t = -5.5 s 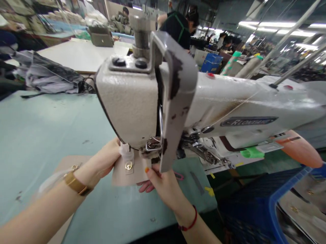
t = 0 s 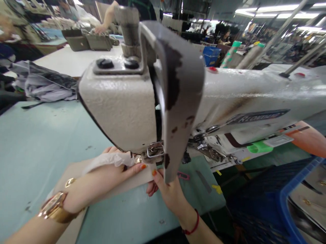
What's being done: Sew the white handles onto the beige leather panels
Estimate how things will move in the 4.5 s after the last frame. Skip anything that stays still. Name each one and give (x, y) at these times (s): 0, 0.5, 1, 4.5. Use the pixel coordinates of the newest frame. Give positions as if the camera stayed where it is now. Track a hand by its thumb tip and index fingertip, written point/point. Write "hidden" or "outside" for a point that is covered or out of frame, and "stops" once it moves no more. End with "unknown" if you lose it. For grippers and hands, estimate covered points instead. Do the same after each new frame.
beige leather panel with white handle: (120, 173) (118, 171) (128, 156) (141, 206)
right hand: (154, 169)/(149, 186) (153, 160)/(146, 174) (149, 155)/(143, 170) (149, 165)/(154, 179)

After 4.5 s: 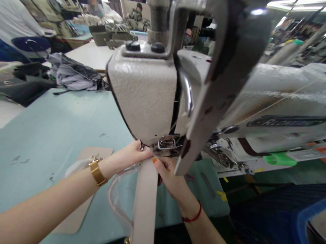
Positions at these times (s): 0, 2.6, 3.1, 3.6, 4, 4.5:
beige leather panel with white handle: (143, 197) (135, 198) (146, 133) stops
beige leather panel with white handle: (80, 183) (80, 183) (84, 185) (117, 197) (120, 199) (117, 188)
right hand: (156, 159)/(159, 174) (169, 216)/(167, 191) (118, 160)/(125, 153) (118, 213)/(122, 220) (142, 210)/(129, 214) (144, 216)/(138, 236)

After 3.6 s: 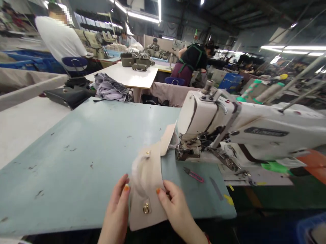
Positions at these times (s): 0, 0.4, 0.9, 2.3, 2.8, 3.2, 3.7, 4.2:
beige leather panel with white handle: (146, 184) (152, 184) (150, 175) (160, 149) (159, 149) (159, 150) (155, 146) (155, 159)
left hand: (133, 185)/(133, 177) (151, 192)/(151, 187) (150, 178)/(149, 176) (169, 151)/(164, 160) (169, 149)/(163, 158) (168, 148)/(161, 156) (167, 152)/(163, 160) (174, 166)/(174, 178)
right hand: (156, 188)/(157, 196) (178, 183)/(166, 188) (179, 188)/(173, 203) (179, 155)/(172, 166) (180, 152)/(171, 162) (178, 150)/(168, 161) (175, 152)/(168, 162) (179, 154)/(179, 167)

